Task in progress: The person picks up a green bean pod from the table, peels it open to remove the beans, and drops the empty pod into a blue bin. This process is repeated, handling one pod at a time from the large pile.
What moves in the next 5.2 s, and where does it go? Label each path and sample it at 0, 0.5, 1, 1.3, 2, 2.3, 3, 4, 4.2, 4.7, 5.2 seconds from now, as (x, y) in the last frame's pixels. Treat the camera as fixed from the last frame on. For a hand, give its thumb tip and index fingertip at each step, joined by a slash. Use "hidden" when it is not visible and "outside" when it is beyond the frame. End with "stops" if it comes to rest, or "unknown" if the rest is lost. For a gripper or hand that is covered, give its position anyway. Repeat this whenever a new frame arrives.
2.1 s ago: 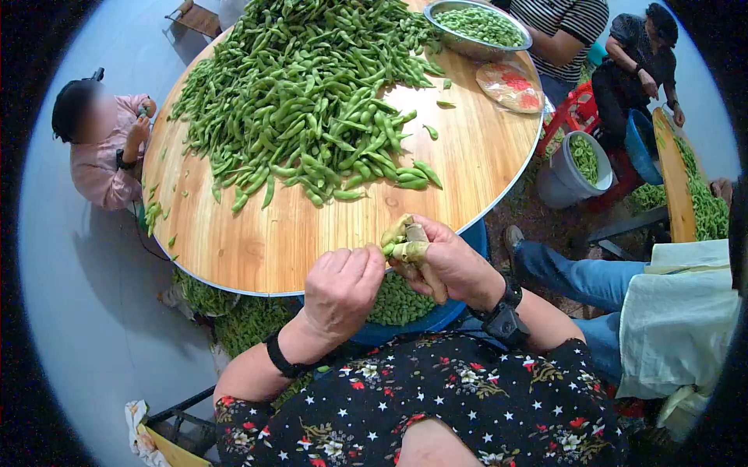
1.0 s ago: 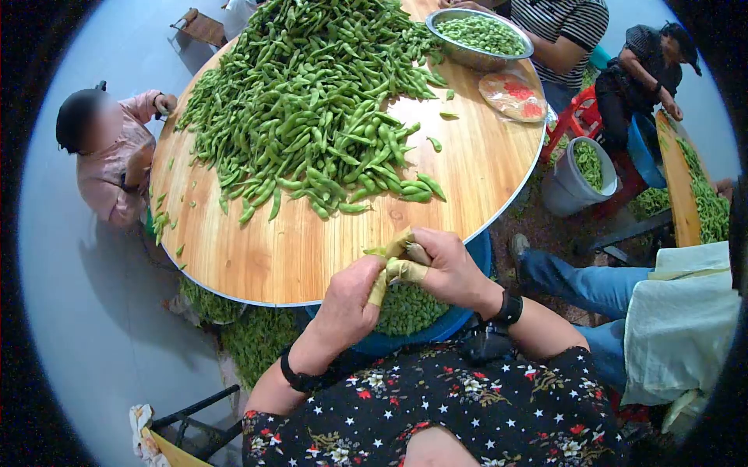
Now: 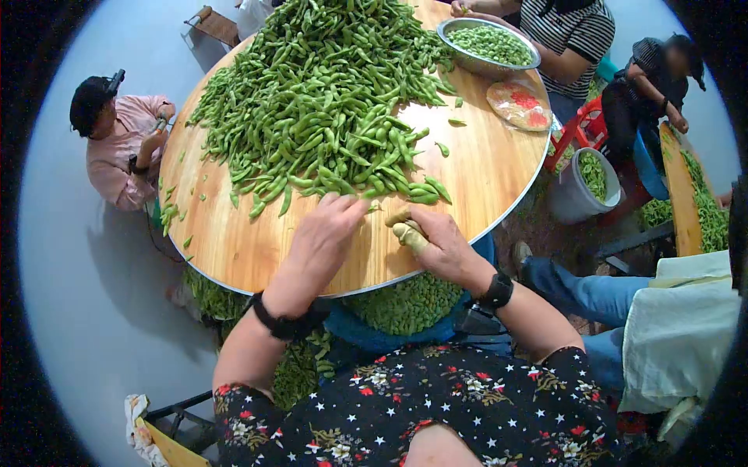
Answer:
small wooden-handled knife: (413, 228) (417, 250) (413, 253) (414, 248) (406, 243) (407, 244) (420, 261) (419, 231) (418, 237) (409, 243) (411, 238)
green bean pod: (368, 209) (383, 240) (378, 240) (381, 233) (389, 220) (386, 224) (391, 233) (398, 240) stops
left hand: (356, 223)/(365, 208) (379, 245)/(376, 235) (365, 249)/(365, 238) (365, 243)/(367, 207) (376, 236)/(387, 206) (375, 242)/(386, 212) (383, 251)/(383, 228) (390, 257)/(391, 245) (380, 242)/(389, 245) (384, 262)/(392, 243) (386, 257)/(393, 239)
right hand: (398, 230)/(394, 222) (411, 244)/(400, 253) (414, 236)/(401, 219) (407, 234)/(393, 225) (405, 233)/(388, 222) (402, 232)/(389, 222) (403, 237)/(392, 240) (400, 243)/(399, 228) (400, 246)/(400, 229) (404, 251)/(403, 238) (404, 243)/(401, 227)

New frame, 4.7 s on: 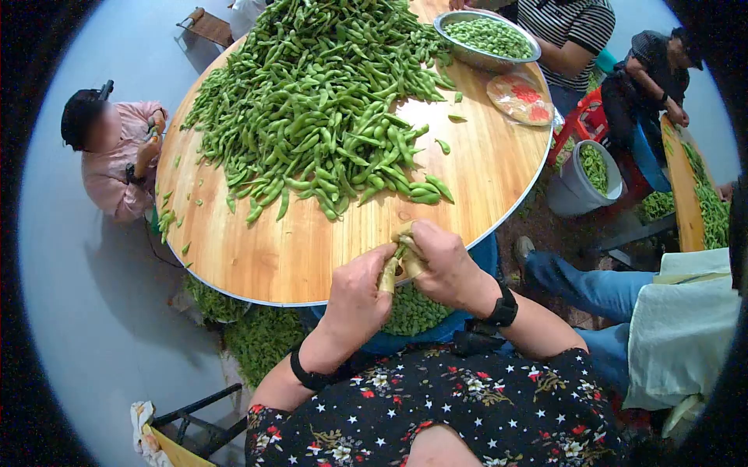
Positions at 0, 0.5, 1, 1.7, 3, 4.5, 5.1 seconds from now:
small wooden-handled knife: (411, 246) (413, 241) (411, 285) (404, 246) (422, 247) (438, 228) (429, 237)
green bean pod: (298, 184) (298, 184) (330, 200) (383, 225) (396, 237) stops
left hand: (386, 266)/(394, 246) (388, 261)/(394, 243) (281, 204)/(292, 186) (371, 245)/(378, 212) (386, 251)/(386, 243) (394, 259)/(394, 247) (391, 252)/(392, 241)
right hand: (406, 255)/(405, 242) (405, 246)/(402, 230) (411, 296)/(415, 286) (400, 243)/(385, 239) (411, 256)/(414, 246) (418, 236)/(411, 232) (411, 245)/(409, 232)

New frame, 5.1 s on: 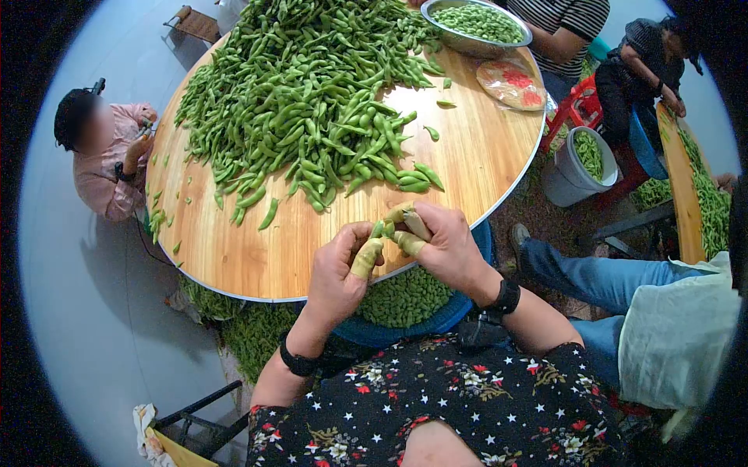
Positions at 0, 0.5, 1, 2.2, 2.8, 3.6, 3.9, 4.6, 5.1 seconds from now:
small wooden-handled knife: (417, 226) (410, 233) (412, 222) (425, 242) (418, 249) (402, 227) (398, 225) (401, 259) (393, 237)
green bean pod: (381, 230) (386, 242) (374, 230) (390, 254) (385, 252) (382, 226) (376, 224) (338, 271) hidden
green bean pod: (252, 197) (252, 197) (252, 197) (252, 197) (252, 197) (252, 197) (252, 197) (252, 197) (270, 203)
left hand: (378, 243)/(380, 232) (382, 259)/(379, 245) (377, 251)/(374, 240) (377, 264)/(380, 247) (361, 272)/(362, 265) (360, 258)/(361, 244) (366, 252)/(361, 250) (340, 295)/(331, 292) (245, 208)/(245, 200)
right hand: (399, 235)/(397, 222) (396, 243)/(400, 240) (391, 228)/(390, 218) (398, 250)/(396, 249) (387, 241)/(387, 251) (380, 242)/(379, 240) (379, 241)/(376, 236) (391, 289)/(391, 280) (380, 244)/(374, 234)

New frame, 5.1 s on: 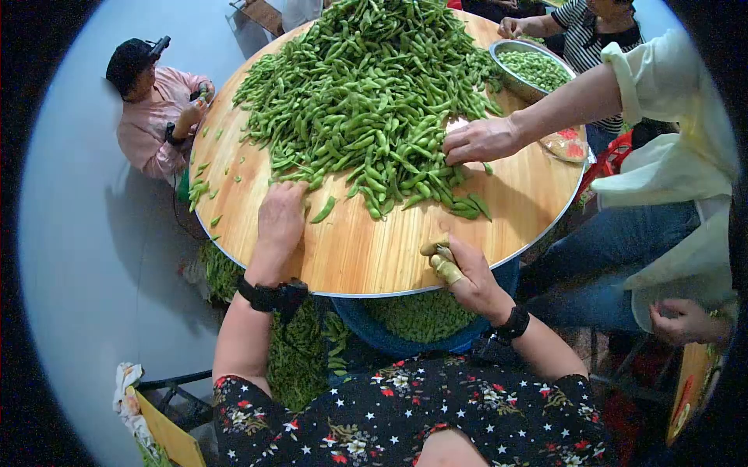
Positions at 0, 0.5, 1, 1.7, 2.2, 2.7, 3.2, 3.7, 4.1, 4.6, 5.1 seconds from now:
small wooden-handled knife: (445, 253) (430, 243) (445, 258) (458, 281) (446, 279) (450, 269) (462, 272) (463, 280) (474, 266) (467, 275) (442, 304)
green bean pod: (333, 200) (360, 211) (429, 232) (434, 258) (428, 257) (440, 273) (435, 275) (434, 274) (434, 279) (437, 285) hidden
left hand: (302, 199)/(304, 192) (357, 224)/(360, 206) (414, 250)/(423, 221) (419, 262)/(435, 246) (414, 265)/(416, 252) (426, 290)/(436, 272) (441, 287)/(443, 268) (428, 288)/(429, 276) (428, 300)/(428, 283) (432, 297)/(420, 298) (352, 295)/(345, 280)
right hand: (434, 258)/(427, 248) (425, 248)/(412, 227) (440, 251)/(430, 246) (448, 263)/(433, 256) (436, 271)/(428, 273) (443, 278)/(449, 264) (445, 285)/(445, 283) (445, 286)/(445, 264) (455, 259)/(449, 269) (441, 286)/(446, 277) (434, 322)/(433, 316)

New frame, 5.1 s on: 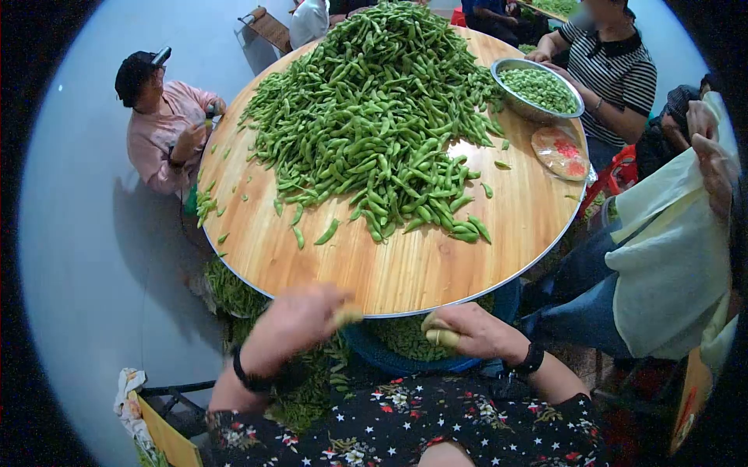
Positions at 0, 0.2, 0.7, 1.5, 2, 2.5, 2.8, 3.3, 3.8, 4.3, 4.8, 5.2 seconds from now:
small wooden-handled knife: (439, 325) (450, 305) (441, 278) (437, 299) (443, 304) (431, 296) (447, 292) (451, 286) (456, 286) (465, 280) (461, 282) (443, 316)
green bean pod: hidden hidden (396, 225) (425, 279) (419, 279) (415, 284) (424, 286) (429, 294) (438, 283) (431, 296) (447, 295) hidden
left hand: (353, 315)/(346, 301) (353, 158)/(349, 144) (388, 235)/(397, 215) (403, 290)/(421, 268) (408, 296)/(410, 271) (413, 290)/(408, 277) (412, 292)/(417, 285) (415, 302)/(416, 277) (421, 300)/(418, 261) (419, 286)/(418, 262) (430, 309)/(430, 297) (365, 254)/(367, 240)
right hand: (432, 343)/(431, 336) (442, 316)/(437, 313) (436, 281)/(418, 269) (430, 292)/(419, 288) (431, 279)/(418, 284) (428, 290)/(423, 289) (439, 292)/(436, 294) (431, 294)/(433, 288) (437, 295)/(440, 282) (442, 288)/(443, 277) (444, 297)/(441, 282) (440, 326)/(435, 318)

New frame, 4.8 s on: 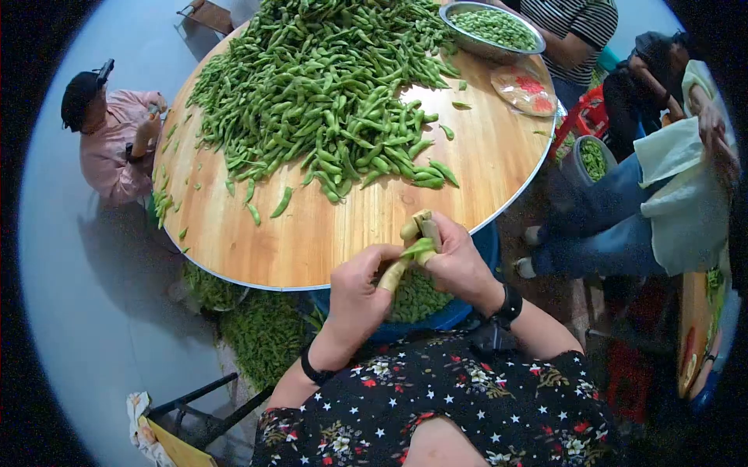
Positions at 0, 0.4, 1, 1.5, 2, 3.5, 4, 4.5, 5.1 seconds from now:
small wooden-handled knife: (430, 232) (416, 273) (406, 229) (412, 243) (427, 270) (420, 267) (406, 253) (426, 273) (417, 253)
green bean pod: hidden hidden (369, 198) (392, 219) (397, 246) hidden hidden hidden hidden
green bean pod: (254, 214) (254, 214) (254, 214) (254, 214) (254, 214) (255, 217) (386, 236) (399, 251) (397, 245)
left hand: (400, 267)/(398, 254) (320, 218)/(319, 202) (369, 212)/(362, 200) (385, 235)/(388, 206) (383, 254)/(398, 234) (250, 223)/(252, 207) (372, 249)/(379, 226) (385, 258)/(393, 229) (381, 253)/(388, 248)
right hand: (414, 251)/(408, 235) (415, 284)/(408, 276) (400, 226)/(383, 221) (405, 235)/(391, 228) (408, 246)/(395, 249) (414, 276)/(411, 270) (395, 248)/(383, 242) (411, 257)/(396, 259) (406, 255)/(401, 251)

